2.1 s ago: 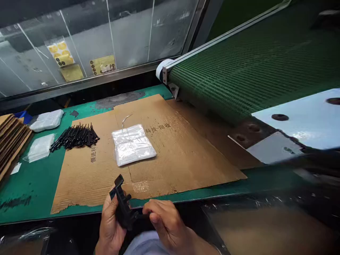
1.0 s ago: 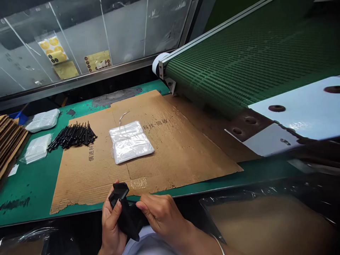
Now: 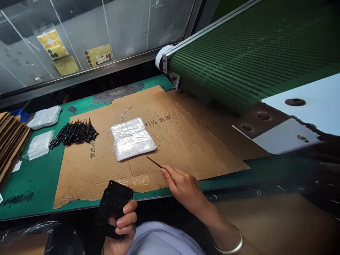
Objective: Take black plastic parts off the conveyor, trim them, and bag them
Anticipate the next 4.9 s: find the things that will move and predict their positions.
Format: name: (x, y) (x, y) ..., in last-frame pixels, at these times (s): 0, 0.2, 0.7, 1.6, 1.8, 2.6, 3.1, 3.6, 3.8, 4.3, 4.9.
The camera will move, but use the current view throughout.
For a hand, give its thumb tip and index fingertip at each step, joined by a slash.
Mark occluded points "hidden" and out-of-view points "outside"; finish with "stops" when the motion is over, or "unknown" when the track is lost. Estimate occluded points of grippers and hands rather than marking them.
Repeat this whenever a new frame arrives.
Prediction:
black plastic bracket: (114, 208) (112, 207) (120, 195) (150, 173) stops
thin black trimming stick: (159, 166) (179, 160) (188, 160) stops
clear plastic bag: hidden hidden hidden hidden (129, 143) (139, 169) (148, 192) (144, 183) (146, 183) (142, 181) (156, 186)
left hand: (121, 204)/(120, 207) (120, 200)/(122, 197) (125, 195)/(123, 185) (126, 194)/(129, 187) (124, 189)/(126, 184) (126, 162)/(118, 144) (127, 176)/(133, 169) (128, 178)/(134, 170) (127, 175)/(133, 168) (127, 173)/(134, 169) (146, 184)/(144, 192)
right hand: (163, 169)/(162, 175) (179, 161)/(182, 167) (132, 221)/(127, 195) (126, 154)/(125, 151) (126, 147)/(128, 150) (120, 154)/(125, 160) (148, 174)/(142, 183) (154, 186)/(163, 189) (158, 183)/(161, 192) (153, 193)/(160, 195) (143, 200)/(160, 204)

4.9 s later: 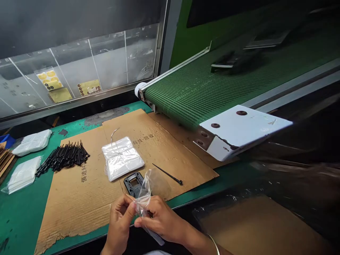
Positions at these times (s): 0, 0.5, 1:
clear plastic bag: (143, 202) (129, 199) (111, 192)
left hand: (134, 201)/(134, 210) (115, 191)/(112, 191) (95, 194)/(97, 186)
right hand: (133, 218)/(149, 220) (134, 185)/(138, 190) (140, 183)/(142, 181)

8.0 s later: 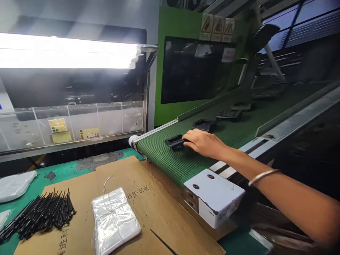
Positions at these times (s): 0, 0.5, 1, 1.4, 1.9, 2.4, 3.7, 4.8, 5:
thin black trimming stick: (165, 243) (165, 243) (154, 252) outside outside outside outside hidden hidden
black plastic bracket: (176, 142) outside outside outside outside outside outside outside outside
right hand: (185, 144)/(184, 143) outside outside outside outside outside outside outside outside

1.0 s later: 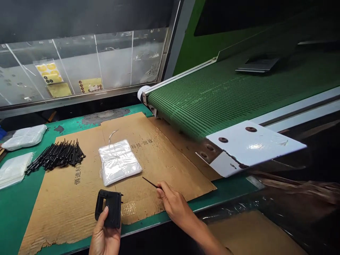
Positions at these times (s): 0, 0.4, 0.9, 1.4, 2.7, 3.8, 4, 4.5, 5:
thin black trimming stick: (156, 186) (128, 227) (132, 220) (133, 227) (133, 213) hidden hidden hidden hidden
black plastic bracket: (109, 208) (109, 211) (117, 220) (120, 231) (126, 253) outside (125, 252) (115, 228) (117, 240)
left hand: (110, 209)/(107, 198) (108, 212)/(105, 205) (115, 221)/(114, 214) (120, 220)/(116, 200) (123, 234)/(121, 208) (117, 243)/(117, 226) (125, 238)/(127, 218) (111, 211)/(113, 204) (112, 221)/(113, 224)
right hand: (159, 188)/(155, 193) (135, 225)/(138, 238) (137, 218)/(144, 234) (138, 224)/(145, 234) (139, 213)/(146, 228) outside outside/(140, 254) (137, 248)/(133, 248) (130, 248)/(140, 254)

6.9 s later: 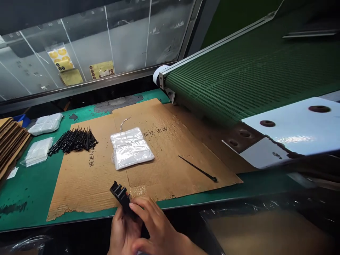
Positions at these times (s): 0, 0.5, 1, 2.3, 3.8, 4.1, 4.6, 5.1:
black plastic bracket: (123, 200) (140, 186) (141, 182) stops
clear plastic bag: hidden hidden (129, 150) (132, 198) (157, 188) (157, 187) (136, 184) (124, 184)
right hand: (138, 238)/(134, 202) (137, 164)/(135, 165) (125, 158)/(125, 159) (138, 198)/(142, 201) (142, 200)/(153, 205) (139, 201)/(157, 206) (147, 175)/(149, 177) (131, 193)/(129, 195)

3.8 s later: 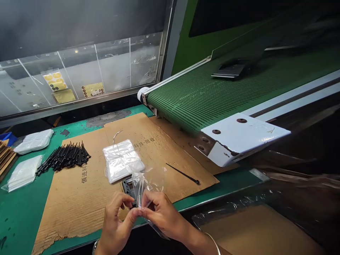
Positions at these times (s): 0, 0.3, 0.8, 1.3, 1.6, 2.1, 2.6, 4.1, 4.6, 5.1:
black plastic bracket: (133, 189) (133, 189) (133, 189) (133, 189) (135, 194) (154, 187) (154, 196) hidden (132, 217) (132, 205)
clear plastic bag: (147, 195) (148, 195) (129, 195) (117, 196) (109, 197) (115, 202) (118, 202) hidden (118, 195) (120, 206)
left hand: (132, 207)/(132, 205) (131, 202)/(134, 209) (117, 199)/(110, 200) (105, 204)/(110, 198) (94, 201)/(97, 200) (99, 204)/(102, 203) (101, 203)/(103, 200) unknown
right hand: (134, 208)/(145, 213) (133, 211)/(149, 213) (138, 184)/(140, 186) (124, 204)/(123, 207) (139, 189)/(145, 193) (152, 200)/(150, 202) (153, 209)/(149, 213) unknown

